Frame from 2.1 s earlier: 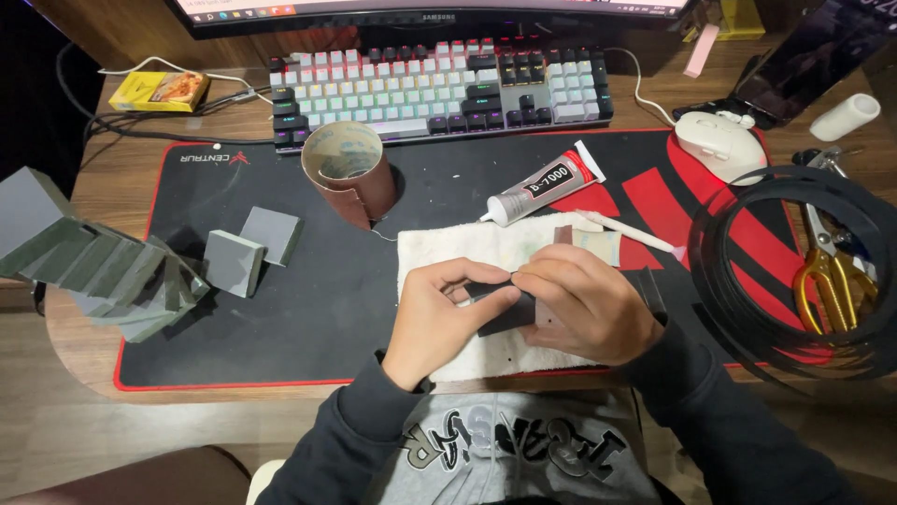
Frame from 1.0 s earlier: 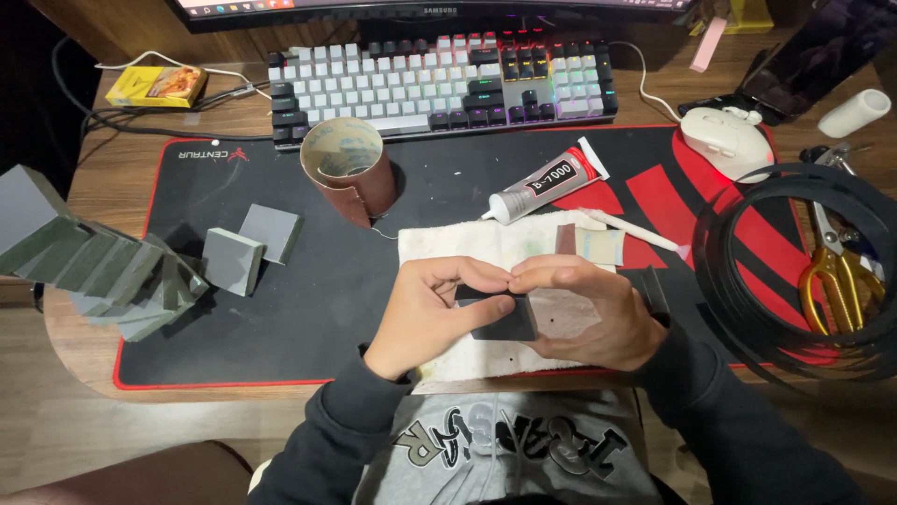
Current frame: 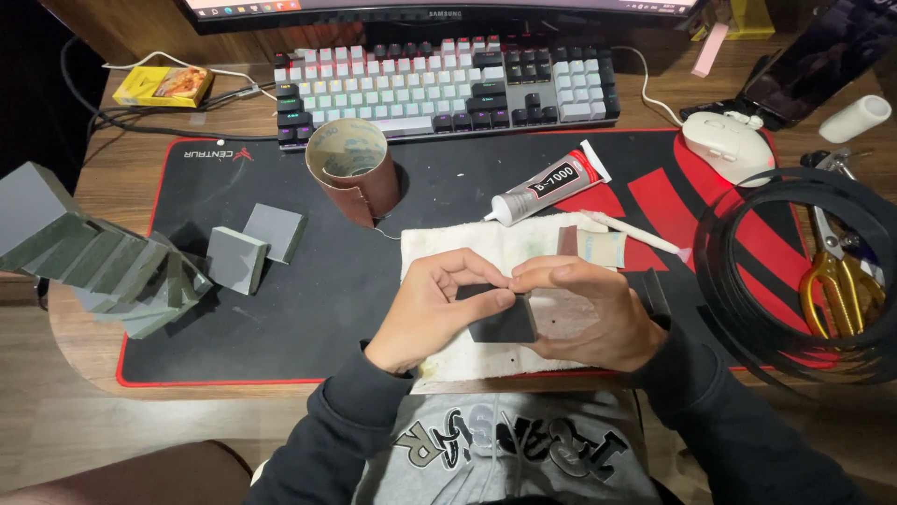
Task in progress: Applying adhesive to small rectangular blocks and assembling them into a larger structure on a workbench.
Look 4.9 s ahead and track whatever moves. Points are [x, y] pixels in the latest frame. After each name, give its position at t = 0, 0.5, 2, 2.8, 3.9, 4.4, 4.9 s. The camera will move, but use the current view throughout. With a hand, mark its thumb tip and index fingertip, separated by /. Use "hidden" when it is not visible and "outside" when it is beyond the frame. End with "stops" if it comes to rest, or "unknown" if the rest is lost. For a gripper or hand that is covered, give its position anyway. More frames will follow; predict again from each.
gray-green rectangular block: [503, 321] [514, 296] [527, 297] [519, 304] [520, 303] [514, 298] [512, 299]
short black plastic strip: [484, 290] [511, 268] [527, 263] [523, 272] [521, 288] [497, 258] [477, 236]
left hand: [511, 297]/[509, 279] [493, 276]/[497, 252] [523, 335]/[516, 256] [518, 332]/[510, 269] [500, 306]/[508, 293] [473, 262]/[479, 259] [447, 247]/[462, 240]
right hand: [508, 334]/[543, 265] [534, 321]/[567, 285] [527, 324]/[597, 285] [526, 327]/[544, 248] [517, 320]/[512, 269] [523, 309]/[524, 245] [545, 290]/[548, 215]

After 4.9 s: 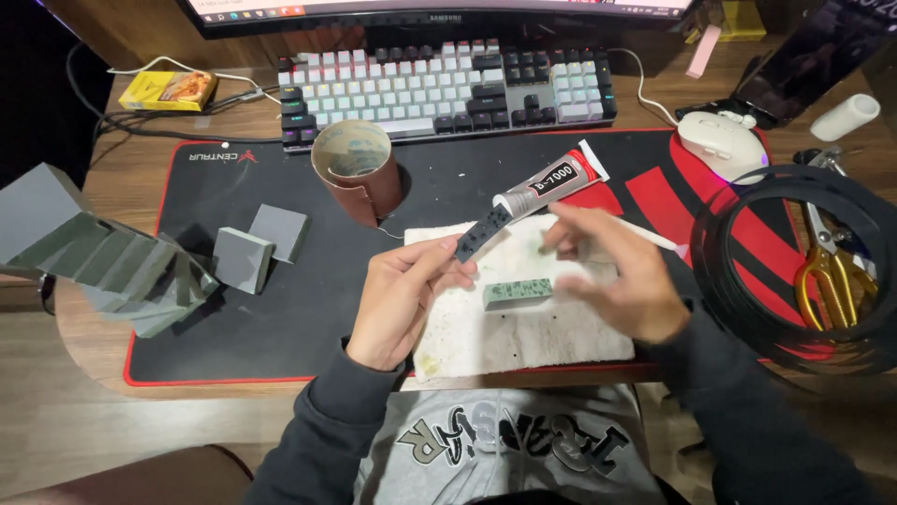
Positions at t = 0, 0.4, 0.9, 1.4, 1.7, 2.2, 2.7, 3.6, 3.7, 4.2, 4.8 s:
short black plastic strip: [482, 233] [484, 254] [490, 259] stops
B-7000 glue tube: [551, 184] [538, 198] [608, 170] [664, 305] [689, 322] [647, 306] [630, 324] [626, 324] [626, 323] [630, 316] [624, 323]
left hand: [453, 244]/[467, 237] [465, 266]/[472, 252] [446, 298]/[483, 262] [510, 309]/[492, 300] [515, 316]/[498, 304] stops
right hand: [550, 285]/[552, 211] [542, 213]/[519, 188] [602, 187]/[638, 77] [661, 218]/[603, 224] [672, 305]/[625, 259] [562, 302]/[568, 290] [548, 316]/[548, 275] [548, 305]/[553, 299] [546, 306]/[550, 299] [558, 297]/[562, 303] [545, 301]/[552, 304]

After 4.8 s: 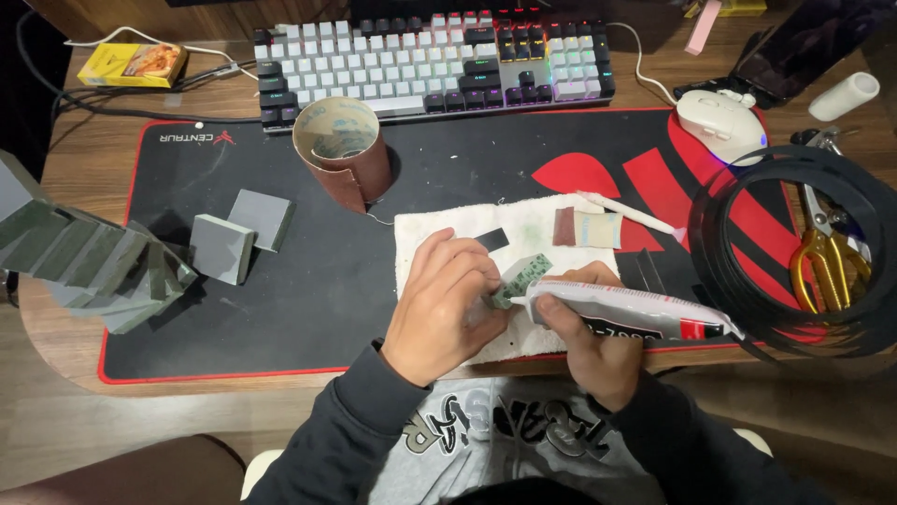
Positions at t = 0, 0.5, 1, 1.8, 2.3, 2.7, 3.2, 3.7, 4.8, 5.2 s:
B-7000 glue tube: [628, 310] [652, 288] [628, 309] [638, 301] [657, 286] [662, 282] [669, 278] [666, 265] [659, 279] [654, 287]
right hand: [544, 288]/[552, 291] [565, 260]/[574, 281] [543, 282]/[556, 295] [554, 274]/[566, 287] [573, 258]/[585, 284] [576, 248]/[589, 269] [586, 253]/[575, 245] [587, 257]/[577, 281] [586, 254]/[573, 248] [579, 261]/[568, 251]

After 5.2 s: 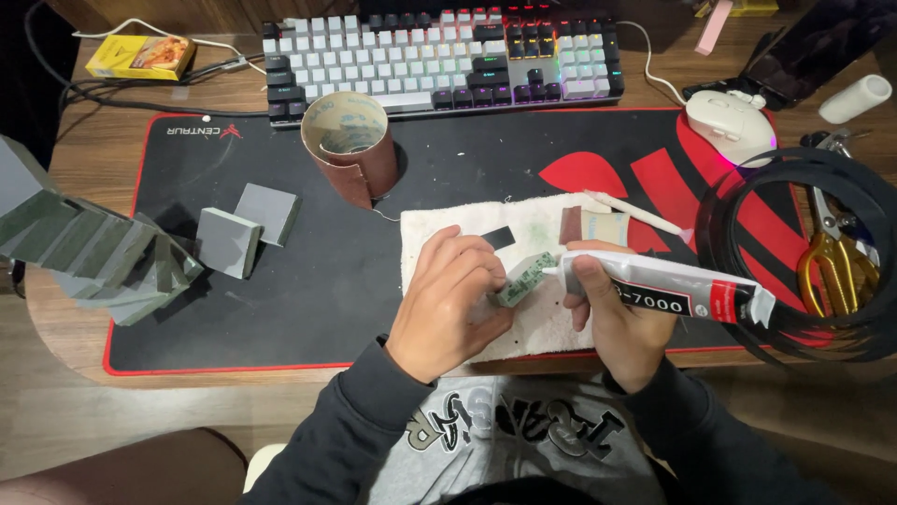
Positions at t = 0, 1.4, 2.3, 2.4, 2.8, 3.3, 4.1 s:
B-7000 glue tube: [662, 288] [644, 305] [659, 293] [652, 298] [637, 310] [640, 310] [659, 291]
right hand: [586, 260]/[575, 250] [570, 271]/[565, 258] [580, 260]/[576, 248] [576, 264]/[570, 253] [563, 282]/[558, 269] [569, 282]/[563, 272] [583, 256]/[579, 244]

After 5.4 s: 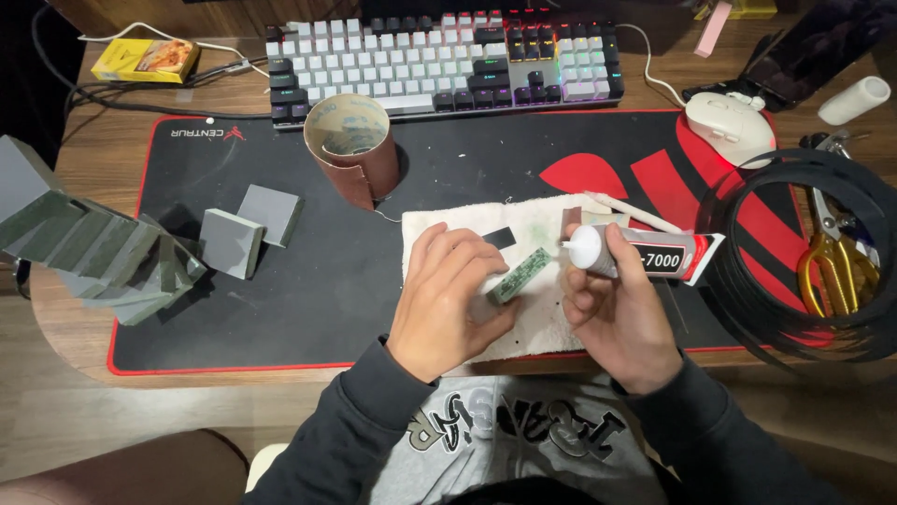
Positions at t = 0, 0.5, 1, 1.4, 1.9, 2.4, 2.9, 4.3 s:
B-7000 glue tube: [642, 254] [655, 256] [637, 341] [524, 390] [518, 379] [558, 335] [622, 294] [635, 289]
left hand: [519, 298]/[505, 275] [528, 303]/[509, 263] [409, 298]/[403, 284] [429, 364]/[408, 334] [426, 362]/[423, 354] [426, 360]/[423, 357] [428, 358]/[408, 325] [509, 306]/[498, 284]
right hand: [614, 227]/[564, 229] [610, 230]/[571, 229] [550, 324]/[539, 288] [454, 377]/[465, 341] [446, 387]/[447, 347] [488, 349]/[487, 324] [584, 294]/[532, 296] [552, 258]/[559, 280]

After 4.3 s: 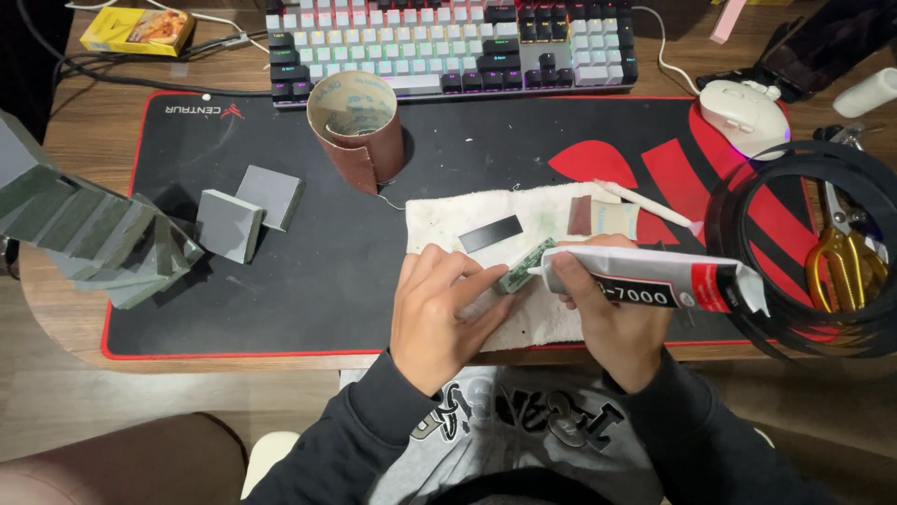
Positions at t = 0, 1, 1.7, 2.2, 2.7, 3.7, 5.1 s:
short black plastic strip: [491, 233] [491, 233] [491, 233] [491, 233] [491, 233] [493, 232] [501, 213]
B-7000 glue tube: [648, 279] [675, 255] [690, 244] [674, 212] [791, 220] [752, 199] [561, 170]
left hand: [516, 294]/[505, 271] [514, 294]/[503, 271] [513, 291]/[502, 270] [515, 298]/[496, 269] [488, 271]/[471, 232] [470, 250]/[465, 230] [468, 228]/[458, 282]
right hand: [563, 246]/[568, 269] [589, 222]/[595, 253] [604, 221]/[614, 257] [695, 177]/[644, 203] [730, 174]/[753, 111] [697, 166]/[696, 219] [571, 188]/[552, 163]

